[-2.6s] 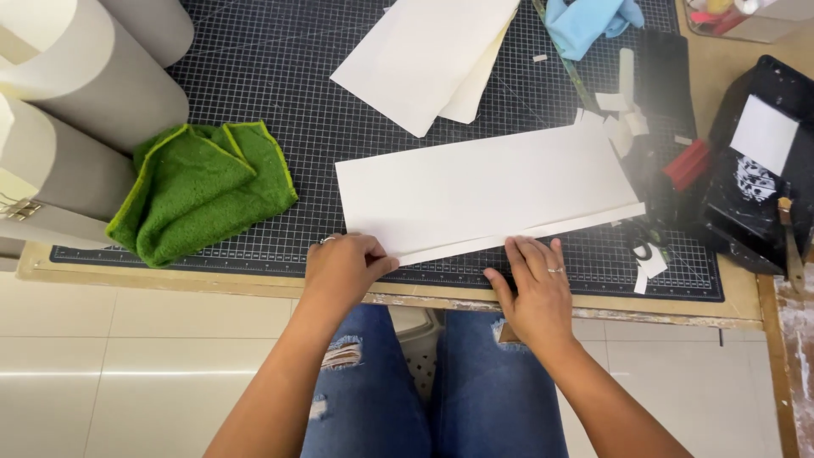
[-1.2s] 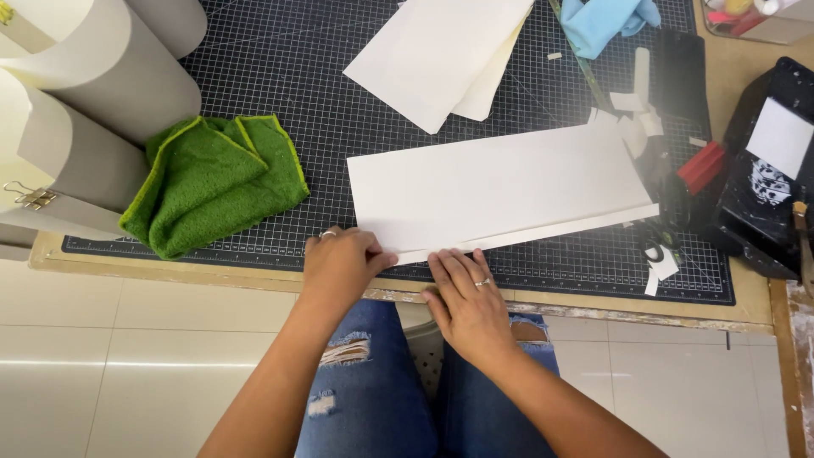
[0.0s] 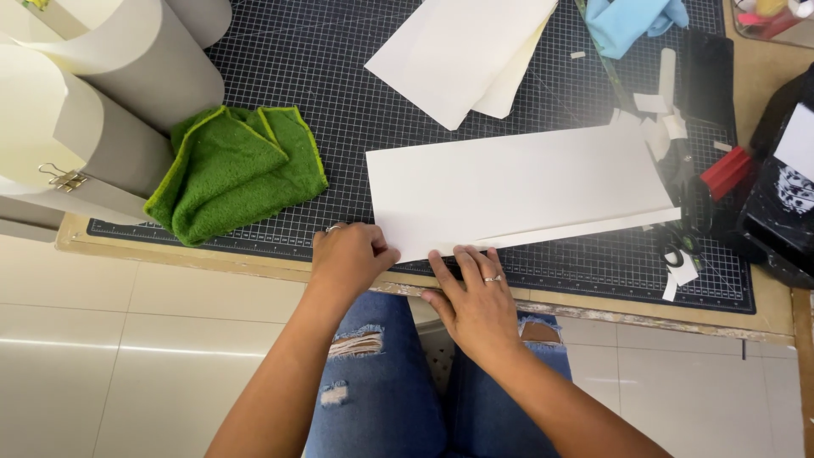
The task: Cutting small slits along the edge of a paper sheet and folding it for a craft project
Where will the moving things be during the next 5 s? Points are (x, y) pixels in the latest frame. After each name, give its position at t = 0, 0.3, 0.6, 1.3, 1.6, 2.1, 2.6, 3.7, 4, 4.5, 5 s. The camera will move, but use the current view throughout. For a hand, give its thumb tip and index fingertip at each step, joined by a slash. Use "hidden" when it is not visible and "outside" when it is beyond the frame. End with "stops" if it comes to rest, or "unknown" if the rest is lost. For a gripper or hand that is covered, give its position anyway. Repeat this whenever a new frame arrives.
left hand: (394, 254)/(385, 254) (392, 255)/(382, 254) (391, 255)/(378, 253) (412, 285)/(415, 265) (425, 289)/(417, 257) (406, 256)/(396, 255) (402, 254)/(394, 256) (424, 280)/(426, 254) (439, 284)/(427, 251) (423, 286)/(417, 254) (403, 283)/(396, 255)
right hand: (423, 292)/(431, 253) (422, 292)/(426, 253) (422, 293)/(422, 254) (422, 293)/(421, 262) (425, 293)/(437, 252) (427, 300)/(437, 255) (425, 300)/(431, 254) (434, 303)/(445, 251) (451, 310)/(480, 245) (451, 308)/(479, 245) (401, 316)/(419, 255)

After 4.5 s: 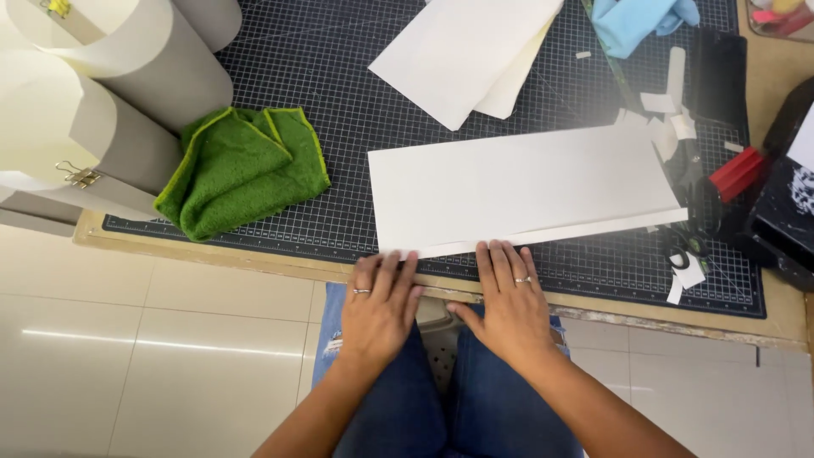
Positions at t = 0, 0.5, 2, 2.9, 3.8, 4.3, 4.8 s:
long white paper sheet with folded edge: (523, 191) (522, 192) (523, 195) (521, 194) (508, 195) (466, 211) (464, 210)
left hand: (421, 286)/(415, 254) (401, 283)/(394, 255) (399, 286)/(385, 253) (393, 279)/(387, 253) (402, 257)/(400, 250) (510, 272)/(505, 266) (535, 267)/(528, 265)
right hand: (449, 308)/(478, 246) (399, 316)/(417, 255) (490, 289)/(536, 240) (488, 287)/(523, 239) (612, 250)/(617, 233) (572, 273)/(575, 268) (577, 276)/(582, 273)

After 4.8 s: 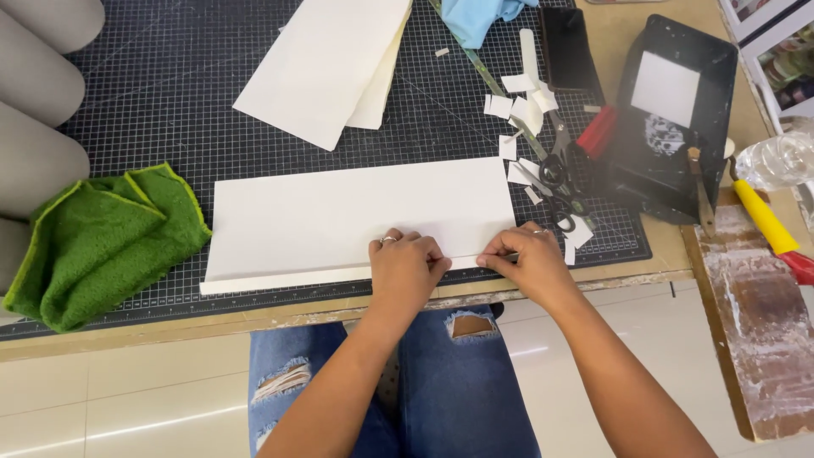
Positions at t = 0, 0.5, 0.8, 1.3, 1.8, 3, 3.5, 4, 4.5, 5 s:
left hand: (442, 264)/(435, 263) (440, 263)/(434, 261) (438, 265)/(433, 261) (441, 267)/(437, 261) (481, 260)/(473, 258) (481, 261)/(465, 256) (476, 257)/(467, 254) (439, 253)/(433, 242) (420, 251)/(415, 239) (419, 250)/(413, 241)
right hand: (482, 262)/(486, 258) (482, 269)/(472, 267) (450, 294)/(450, 267) (468, 296)/(477, 264) (512, 259)/(512, 252) (513, 258)/(526, 259) (483, 287)/(481, 255) (474, 293)/(483, 256) (485, 289)/(526, 253) (462, 307)/(492, 258)

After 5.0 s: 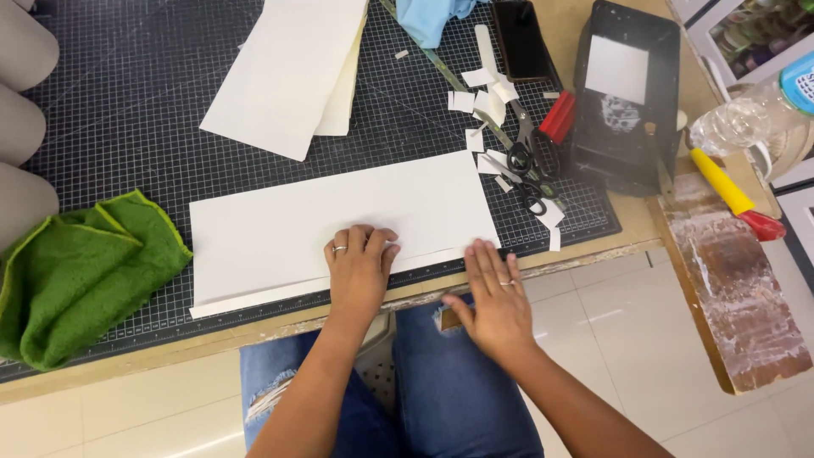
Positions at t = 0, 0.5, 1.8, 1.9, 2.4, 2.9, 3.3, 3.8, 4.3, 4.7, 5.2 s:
long white paper sheet with folded edge: (343, 232) (344, 230) (342, 233) (341, 234) (347, 232) (355, 242) (279, 238) (174, 281) (161, 287) stops
black-handled scissors: (520, 183) (520, 183) (520, 183) (520, 183) (520, 183) (520, 183) (532, 197) (517, 287) (456, 337) stops
left hand: (395, 250)/(389, 241) (396, 250)/(389, 241) (401, 253)/(393, 244) (412, 271)/(400, 248) (452, 316)/(440, 307) (475, 290)/(473, 276) (460, 290)/(437, 253) (393, 277)/(360, 242) (384, 286)/(363, 257) stops
right hand: (442, 300)/(465, 250) (392, 314)/(411, 258) (470, 266)/(476, 232) (466, 263)/(465, 241) (490, 260)/(475, 255) (550, 208)/(553, 198) (534, 208)/(545, 200) (511, 325)/(511, 323) (453, 381)/(460, 384) (455, 379)/(468, 381) (453, 376)/(468, 381)

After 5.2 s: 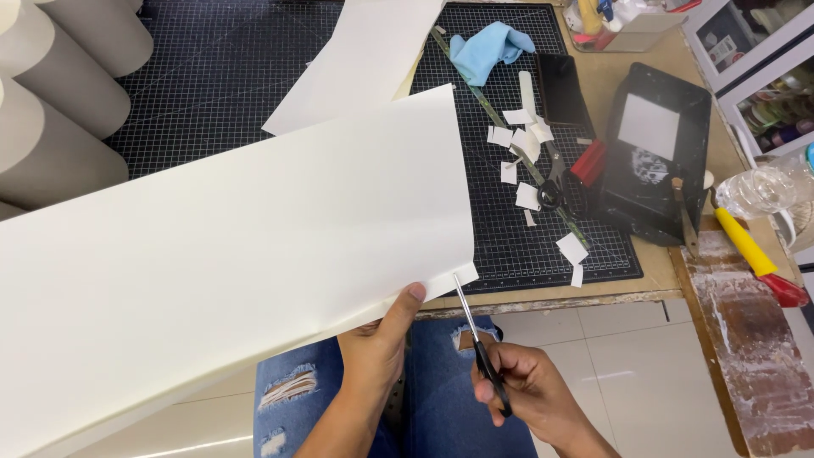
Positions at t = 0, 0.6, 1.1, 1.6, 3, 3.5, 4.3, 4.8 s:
long white paper sheet with folded edge: (229, 257) (228, 262) (224, 280) (225, 281) (231, 283) (221, 286) (273, 356) (362, 360)
black-handled scissors: (480, 346) (469, 357) (470, 345) (465, 351) (465, 353) (463, 362) (451, 357) (454, 361)
left hand: (419, 289)/(399, 259) (420, 288)/(402, 258) (406, 296)/(390, 268) (404, 298)/(390, 273) (404, 301)/(390, 274) (401, 298)/(389, 273) (394, 307)/(401, 302) (369, 315)/(394, 290)
right hand: (474, 385)/(486, 393) (460, 402)/(474, 402) (461, 387)/(471, 393) (457, 395)/(475, 400) (458, 398)/(484, 398) (465, 409)/(469, 406) (446, 403)/(463, 404) (445, 400)/(466, 403)

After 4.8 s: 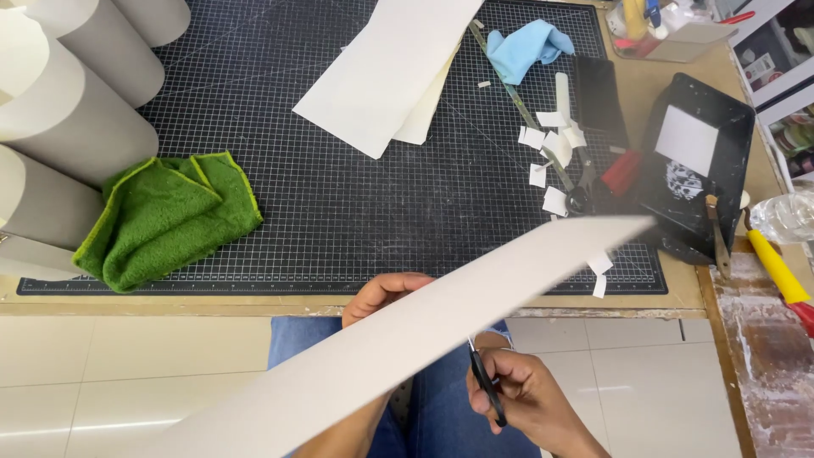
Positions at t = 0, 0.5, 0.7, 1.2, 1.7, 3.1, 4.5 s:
long white paper sheet with folded edge: (388, 350) (369, 325) (324, 325) (272, 282) (268, 270) (266, 262) (270, 257)
black-handled scissors: (476, 359) (473, 354) (474, 354) (475, 356) (476, 358) (465, 350) (462, 350)
left hand: (399, 305)/(423, 282) (422, 294)/(424, 285) (421, 297)/(426, 277) (424, 299)/(430, 292) (421, 292)/(421, 282) (417, 294)/(417, 291) (410, 296)/(414, 296)
right hand: (463, 397)/(484, 402) (463, 398)/(491, 400) (464, 399)/(490, 402) (467, 401)/(491, 403) (467, 403)/(482, 401) (456, 392)/(476, 397) (452, 391)/(467, 398)

